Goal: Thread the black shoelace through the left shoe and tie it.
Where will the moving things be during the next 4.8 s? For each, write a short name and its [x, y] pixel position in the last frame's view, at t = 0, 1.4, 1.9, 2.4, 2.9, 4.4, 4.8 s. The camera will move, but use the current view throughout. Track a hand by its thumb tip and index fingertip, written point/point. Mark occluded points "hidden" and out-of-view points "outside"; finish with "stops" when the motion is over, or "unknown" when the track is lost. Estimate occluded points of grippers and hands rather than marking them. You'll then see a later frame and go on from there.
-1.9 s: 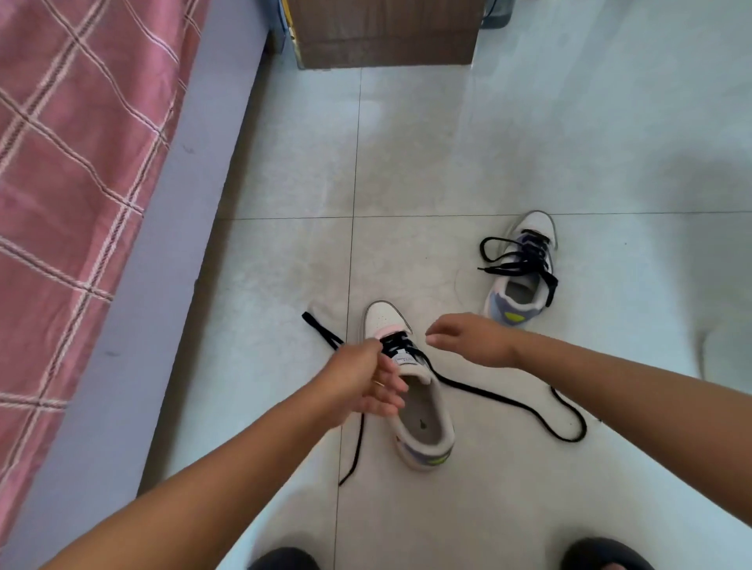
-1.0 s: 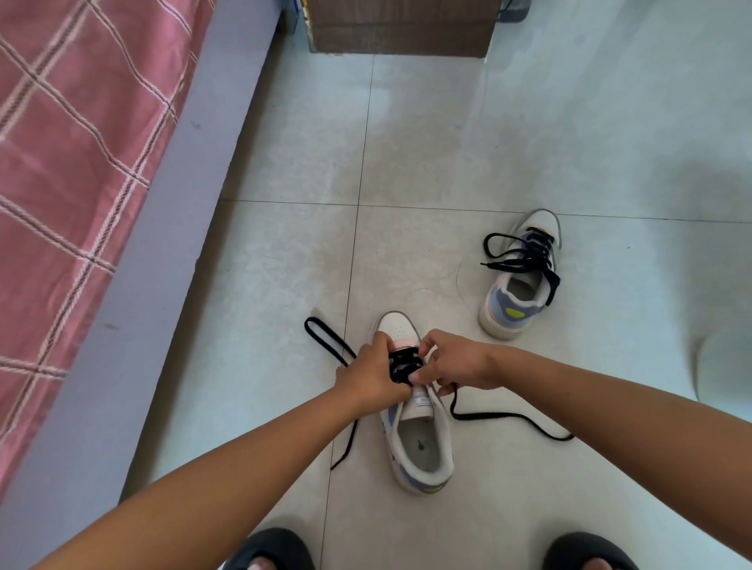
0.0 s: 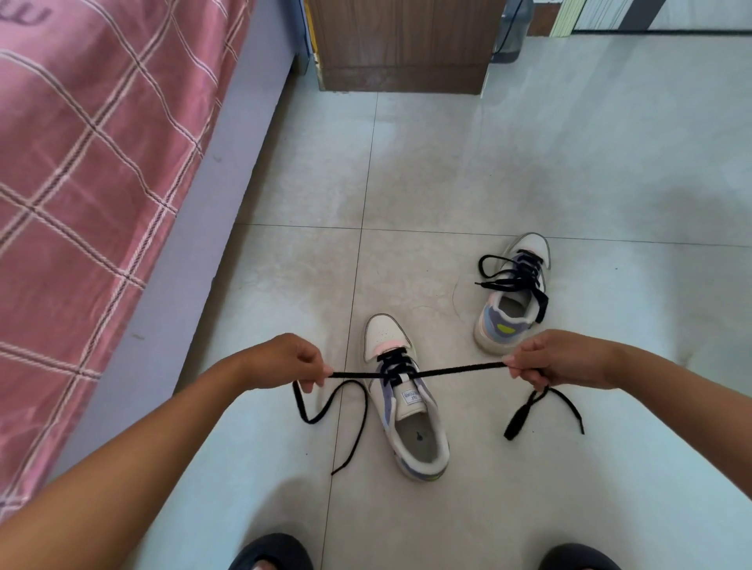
white and lavender sneaker: [405, 397] [405, 397] [405, 397] [405, 397] [405, 397] [398, 374] [397, 372]
black shoelace: [397, 370] [387, 331] [390, 346] [392, 349] [392, 351] [396, 345] [392, 342]
left hand: [335, 371]/[322, 386] [134, 58]/[162, 72] [363, 361]/[365, 361] [368, 373]/[366, 366] [373, 373]/[373, 366] [390, 374]/[389, 384] [389, 371]/[388, 383]
right hand: [502, 363]/[514, 378] [637, 25]/[639, 17] [447, 334]/[443, 331] [420, 356]/[423, 345] [415, 358]/[419, 357] [432, 383]/[424, 369] [415, 369]/[412, 365]

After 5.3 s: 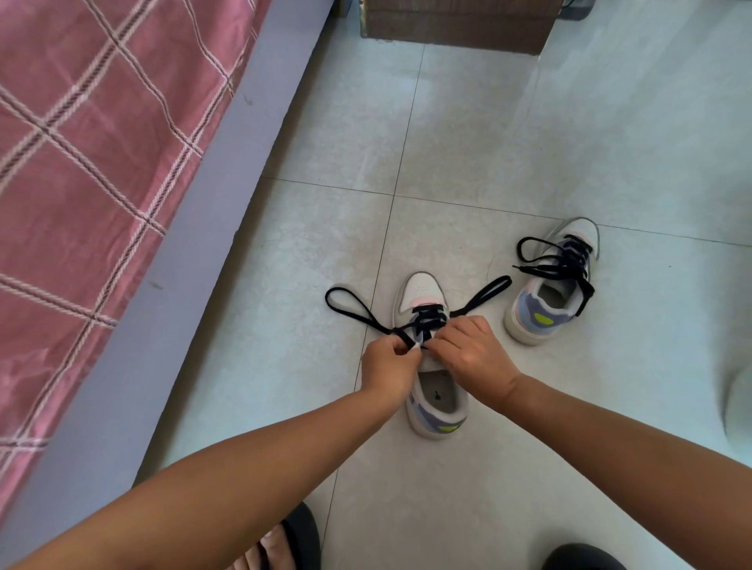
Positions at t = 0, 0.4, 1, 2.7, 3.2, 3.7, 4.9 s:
white and lavender sneaker: [430, 356] [415, 336] [397, 323] [417, 303] hidden hidden [419, 236]
black shoelace: [428, 322] [421, 313] [401, 301] [423, 304] [410, 328] [402, 344] [421, 309]
left hand: [420, 345]/[416, 354] [397, 358]/[388, 348] [378, 342]/[363, 338] [407, 326]/[411, 332] unknown
right hand: [434, 339]/[432, 341] [427, 326]/[420, 337] [424, 417]/[409, 420] [444, 347]/[437, 366] unknown

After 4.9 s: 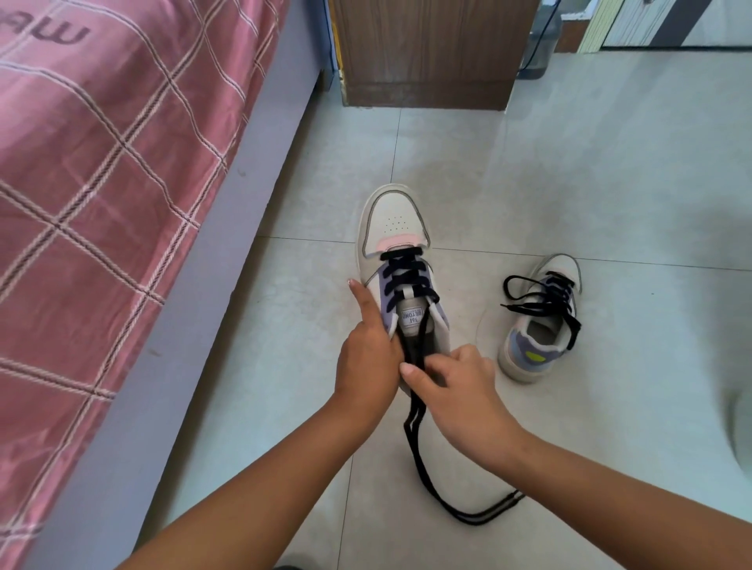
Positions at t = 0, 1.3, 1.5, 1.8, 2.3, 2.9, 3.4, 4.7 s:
white and lavender sneaker: [403, 288] [396, 279] [399, 278] [407, 331] [395, 378] stops
black shoelace: [416, 353] [413, 356] [415, 358] [424, 372] [425, 420] [413, 421] [411, 406] [399, 343]
left hand: [397, 323]/[351, 273] [386, 309]/[346, 264] [387, 314]/[347, 262] [376, 345]/[368, 336] [381, 364]/[380, 396] [408, 413]/[424, 447] [408, 427]/[393, 457] [208, 82]/[241, 111]
right hand: [400, 355]/[419, 391] [402, 332]/[402, 356] [396, 340]/[397, 369] [402, 376]/[395, 403] [408, 406]/[388, 405] [415, 393]/[396, 409] [399, 387]/[391, 397] [633, 63]/[624, 79]

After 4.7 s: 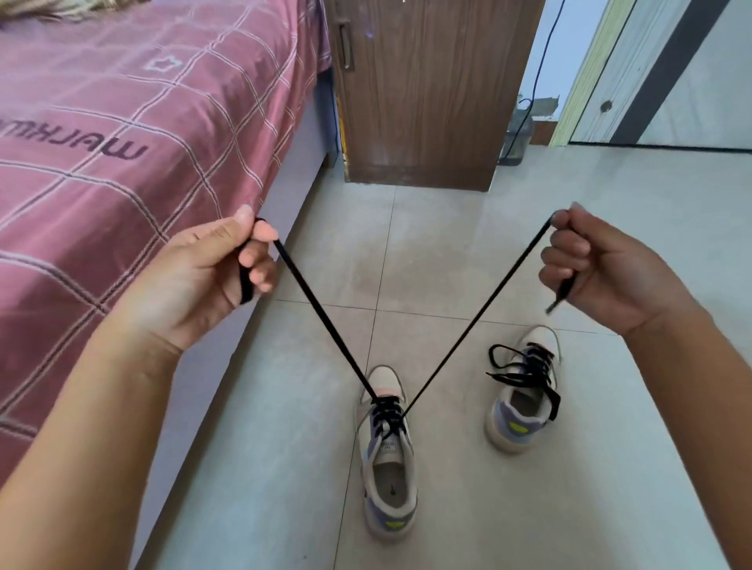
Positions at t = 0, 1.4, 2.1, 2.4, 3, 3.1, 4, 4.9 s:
left hand: [246, 209]/[270, 234] [358, 429]/[358, 422] [370, 437]/[370, 432] [375, 439]/[366, 452] [379, 445]/[370, 459] [375, 443]/[369, 461] [378, 438]/[369, 461] [383, 446]/[373, 451]
right hand: [572, 200]/[564, 214] [418, 435]/[420, 421] [414, 433]/[420, 423] [412, 434]/[418, 429] [404, 439]/[406, 443] [399, 456]/[402, 433] [407, 453]/[399, 449] [392, 453]/[395, 455]

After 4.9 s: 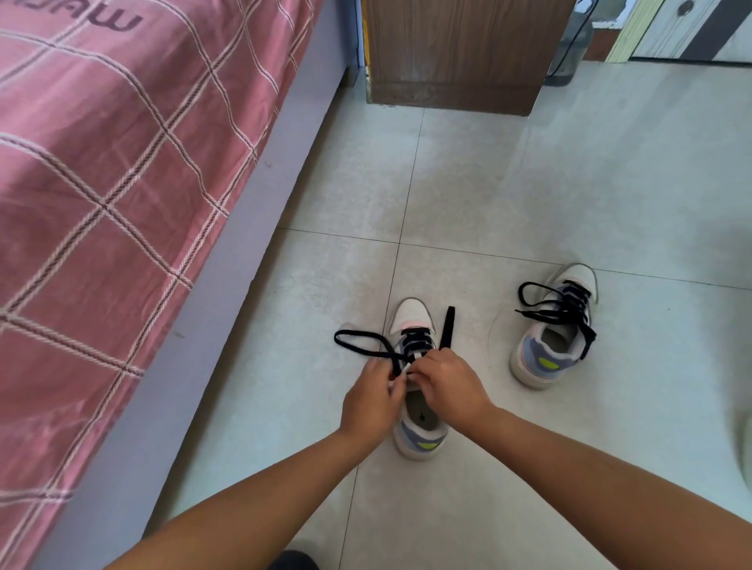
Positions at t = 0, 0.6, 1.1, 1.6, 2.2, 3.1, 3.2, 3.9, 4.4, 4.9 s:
white and lavender sneaker: [417, 378] [410, 368] [418, 360] [423, 357] [420, 359] [412, 341] [411, 338] [406, 347] [415, 390] [416, 391]
black shoelace: [412, 347] [412, 347] [421, 359] [423, 364] [426, 364] [430, 371] [431, 374] [427, 392] stops
left hand: [406, 375]/[396, 380] [400, 390]/[391, 386] [408, 379]/[400, 331] [438, 417]/[428, 423] [417, 408]/[394, 371] unknown
right hand: [415, 383]/[418, 385] [423, 384]/[409, 386] [434, 427]/[426, 424] [470, 399]/[457, 372] [418, 372]/[404, 394] unknown

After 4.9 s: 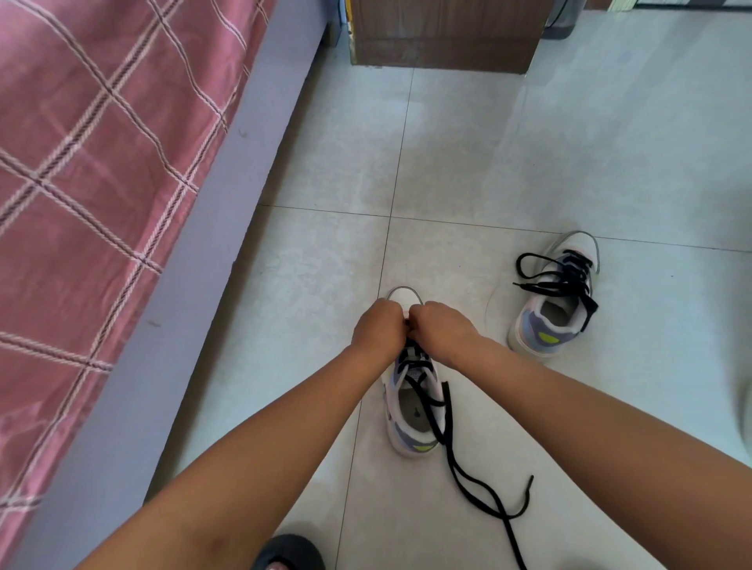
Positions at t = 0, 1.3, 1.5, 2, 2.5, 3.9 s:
white and lavender sneaker: [411, 371] [415, 381] [415, 381] [419, 381] [420, 385] [419, 394]
black shoelace: [423, 378] [425, 383] [425, 381] [431, 384] [430, 389] [430, 392]
left hand: [394, 324]/[391, 338] [419, 325]/[412, 340] [416, 324]/[418, 338] [412, 332]/[404, 338] [420, 354]/[418, 354] [412, 347]/[408, 362]
right hand: [418, 327]/[417, 328] [423, 334]/[431, 342] [426, 334]/[435, 346] [424, 341]/[435, 340] [440, 345]/[425, 341] [434, 354]/[439, 366]

